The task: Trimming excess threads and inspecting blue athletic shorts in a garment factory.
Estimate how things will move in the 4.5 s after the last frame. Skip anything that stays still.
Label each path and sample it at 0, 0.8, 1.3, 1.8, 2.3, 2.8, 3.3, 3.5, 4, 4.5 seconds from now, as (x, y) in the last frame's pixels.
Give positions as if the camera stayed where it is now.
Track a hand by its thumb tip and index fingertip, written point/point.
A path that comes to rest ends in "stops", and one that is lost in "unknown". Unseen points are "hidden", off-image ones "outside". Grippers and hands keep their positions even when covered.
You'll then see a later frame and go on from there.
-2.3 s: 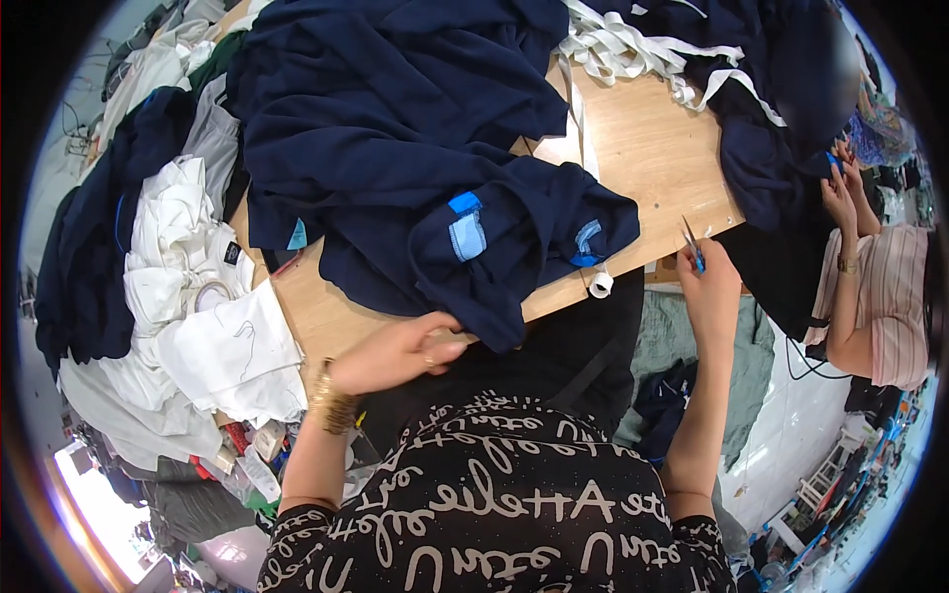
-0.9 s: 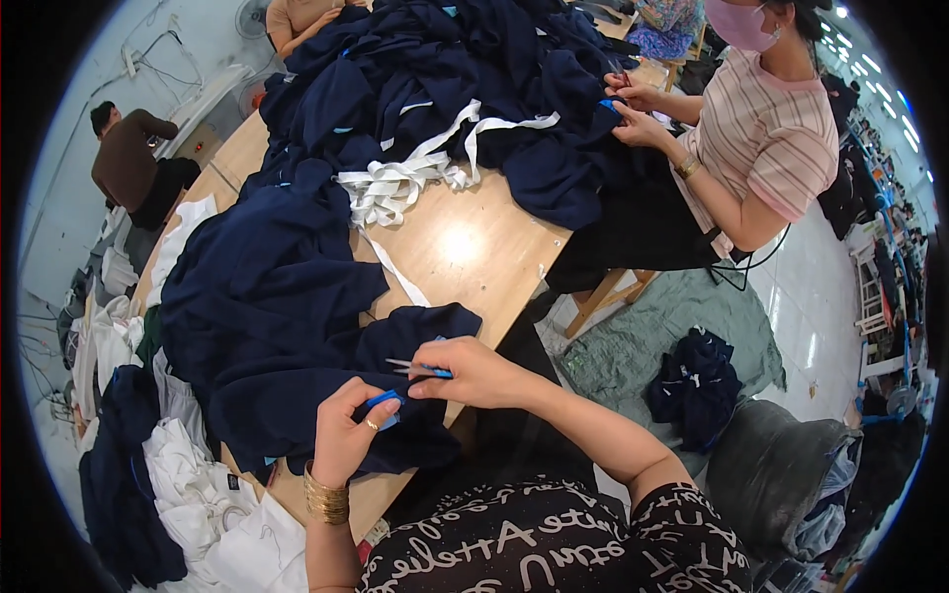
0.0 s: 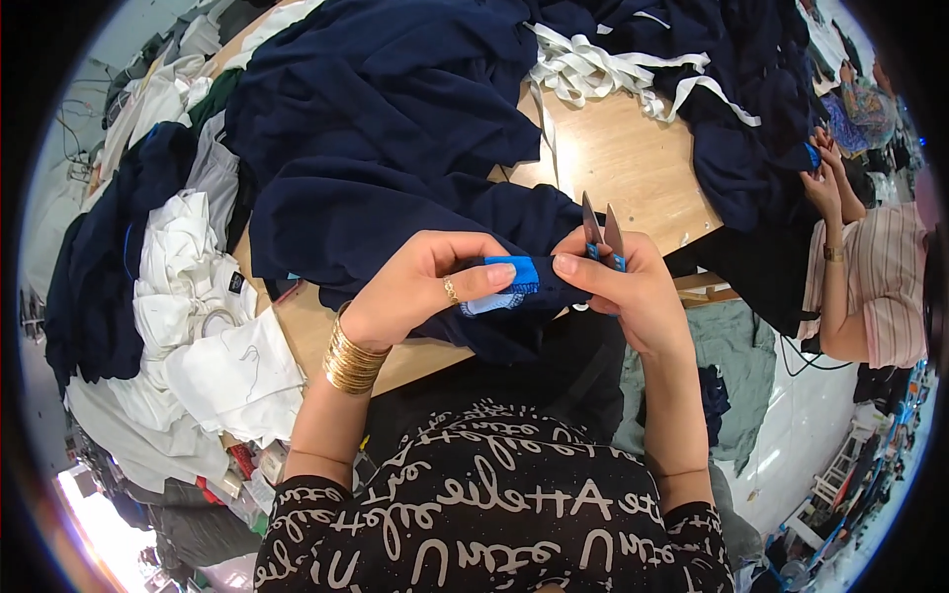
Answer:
blue-handled thread snips: (602, 237) (636, 257) (610, 304) (590, 299) (587, 294) (575, 285) (570, 286) (595, 284) (565, 228) (601, 359)
navy athletic shorts with blue patches: (430, 245) (420, 249) (434, 244) (441, 242) (453, 245) (484, 236) (481, 227) (485, 242) (440, 236) (421, 253)
left hand: (512, 270)/(514, 283) (507, 254)/(509, 277) (509, 246)/(514, 264) (527, 264)/(543, 265) (536, 267)/(550, 270) (537, 264)/(547, 258) (524, 262)/(535, 258) (524, 256)/(534, 257) (514, 276)/(522, 281) (391, 275)/(395, 253)
right hand: (556, 259)/(557, 270) (571, 251)/(580, 246) (562, 306)/(579, 299) (569, 312)/(595, 286) (571, 305)/(593, 289) (571, 297)/(585, 285) (565, 295)/(575, 284) (588, 291)/(593, 278) (547, 266)/(521, 237) (581, 312)/(572, 290)

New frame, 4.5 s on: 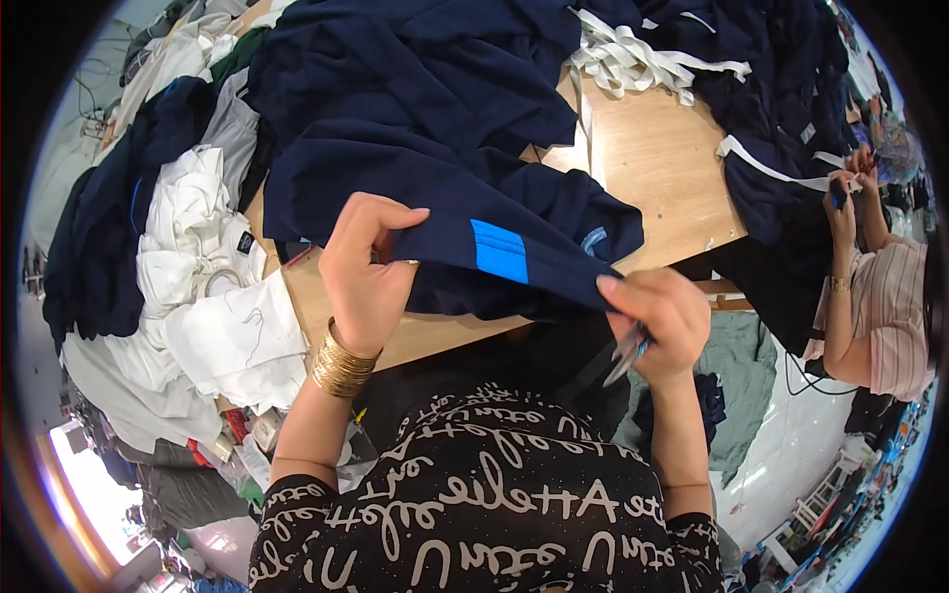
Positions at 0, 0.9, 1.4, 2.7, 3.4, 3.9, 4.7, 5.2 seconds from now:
blue-handled thread snips: (629, 353) (623, 365) (629, 221) (614, 316) (537, 273) (570, 278) (702, 276) (727, 255)
navy athletic shorts with blue patches: (452, 222) (454, 231) (456, 231) (452, 254) (441, 215) (467, 241) (546, 288) (552, 291)
left hand: (415, 244)/(423, 221) (405, 255)/(376, 255) (343, 190)/(349, 192) (337, 278)/(326, 277) (486, 257)/(479, 250) (430, 143)/(427, 134) (441, 193)/(442, 197) (326, 243)/(327, 229)
right hand: (613, 303)/(608, 278) (595, 320)/(617, 314) (602, 244)/(605, 231) (598, 331)/(588, 320) (500, 290)/(497, 253) (535, 307)/(534, 293) (682, 277)/(679, 271) (701, 245)/(700, 241)

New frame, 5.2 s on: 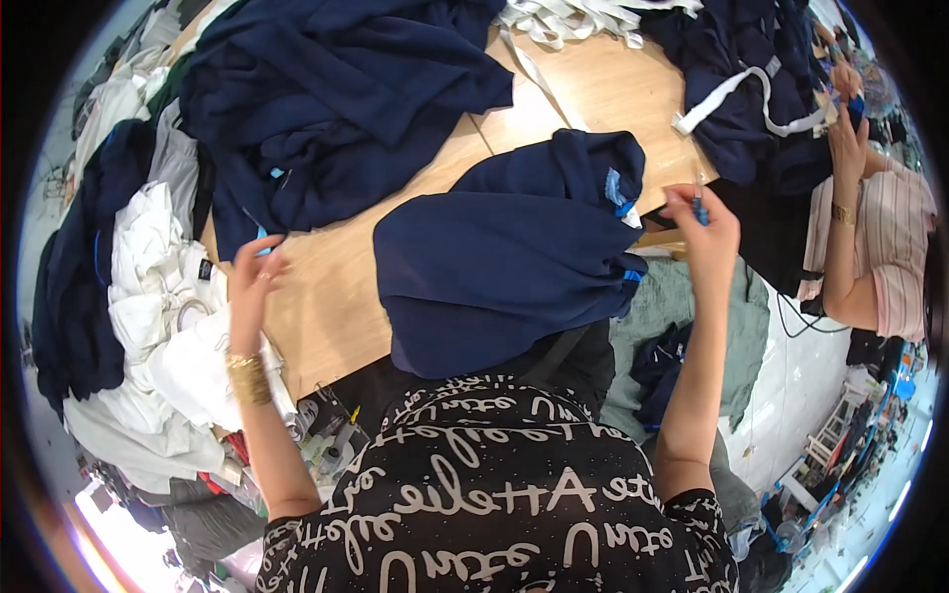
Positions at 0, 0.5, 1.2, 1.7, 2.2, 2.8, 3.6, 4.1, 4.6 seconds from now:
blue-handled thread snips: (698, 205) (577, 234) hidden (694, 242) (647, 230) (704, 212) (688, 246) (697, 285) (648, 154)
navy athletic shorts with blue patches: (512, 267) (503, 268) (625, 96) (559, 149) (556, 150) (514, 153) (495, 160) stops
left hand: (277, 257)/(277, 242) (402, 239)/(414, 255) (284, 66)/(334, 1) (430, 226)/(433, 209) (469, 202)/(449, 160) (269, 192)/(282, 174) (266, 206)/(279, 192) (261, 199)/(282, 181) (282, 199)/(297, 182)
right hand: (668, 197)/(666, 193) (550, 243)/(549, 220) unknown

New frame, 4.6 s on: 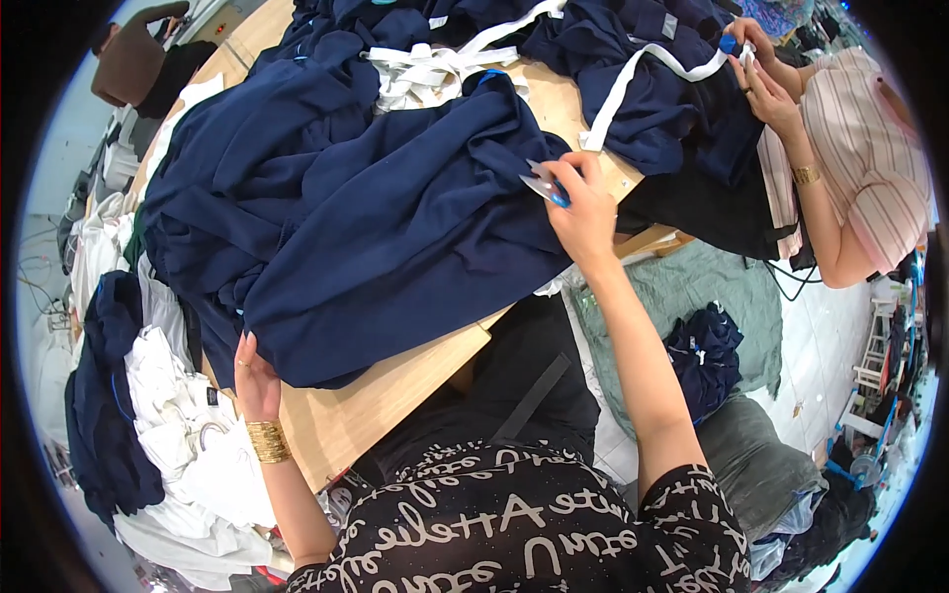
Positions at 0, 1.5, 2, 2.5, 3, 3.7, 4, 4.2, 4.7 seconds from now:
blue-handled thread snips: (547, 185) (556, 176) (559, 181) (566, 218) (550, 224) (581, 221) (608, 226) (512, 249) (497, 250)
navy athletic shorts with blue patches: (408, 245) (422, 247) (419, 250) (421, 254) (409, 255) (395, 257) (395, 265) (383, 273) (410, 284)
left hand: (246, 336)/(256, 315) (479, 236)/(490, 212) (496, 229)/(503, 214) (501, 230)/(506, 219) unknown
right hand: (551, 190)/(543, 174) (531, 197)/(533, 204) (530, 199)/(526, 208) (546, 234)/(571, 209) (536, 237)/(562, 219) (558, 221)/(575, 200) (582, 217)/(581, 224) (481, 252)/(480, 248) (463, 261)/(472, 238)

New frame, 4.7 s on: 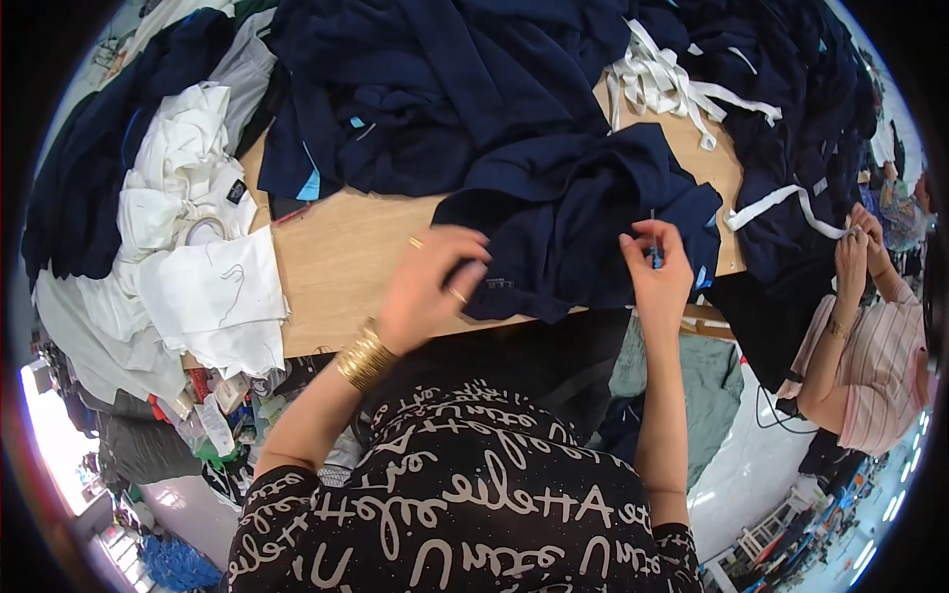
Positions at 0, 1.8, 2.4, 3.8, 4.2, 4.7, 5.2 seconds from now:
blue-handled thread snips: (654, 249) (916, 263) (912, 268) (672, 357) (701, 347) (687, 340) (699, 343)
navy athletic shorts with blue patches: (578, 222) (700, 155) (700, 209) (606, 328) (616, 327) (613, 331) (612, 334)
left hand: (481, 273)/(481, 260) outside (291, 3)/outside (662, 306)/(649, 312) (659, 298)/(646, 305) stops
right hand: (624, 237)/(639, 225) (916, 242)/(916, 233) (886, 241)/(888, 233) (676, 328)/(692, 311) (678, 348)/(716, 327) (674, 345)/(701, 327) (679, 350)/(703, 337)

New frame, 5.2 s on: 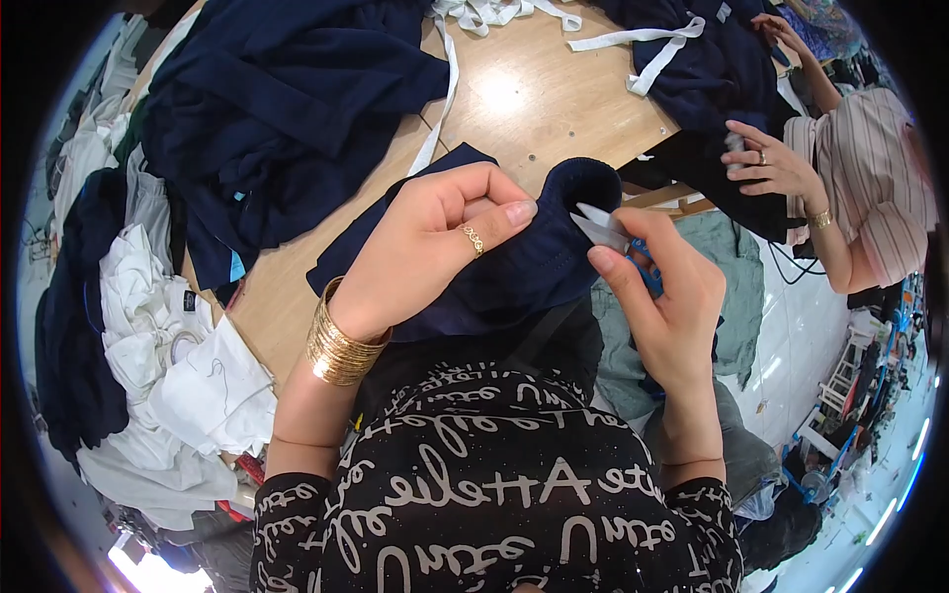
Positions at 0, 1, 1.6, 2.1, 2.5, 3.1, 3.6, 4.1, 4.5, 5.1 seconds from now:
blue-handled thread snips: (614, 237) (584, 238) (586, 237) (637, 193) (660, 175) (614, 253) (603, 256) (651, 221) (748, 109) (533, 184)
navy athletic shorts with blue patches: (497, 274) (491, 251) (506, 263) (489, 267) (510, 266) (502, 265) (499, 270) (501, 279) (500, 221) (415, 266)
left hand: (526, 210)/(522, 222) (521, 218)/(528, 212) (510, 219)/(519, 209) (450, 197)/(470, 204) (519, 261)/(533, 239) (541, 240)/(540, 233) (542, 242)/(545, 234) (529, 224)/(533, 230) (363, 241)/(382, 217) (378, 188)/(402, 181)
right hand: (592, 256)/(618, 228) (575, 254)/(601, 229) (581, 247)/(601, 224) (587, 222)/(577, 207) (613, 202)/(599, 192) (593, 275)/(618, 231) (583, 275)/(608, 233) (606, 233)/(617, 163) (707, 114)/(699, 108) (483, 206)/(474, 125)

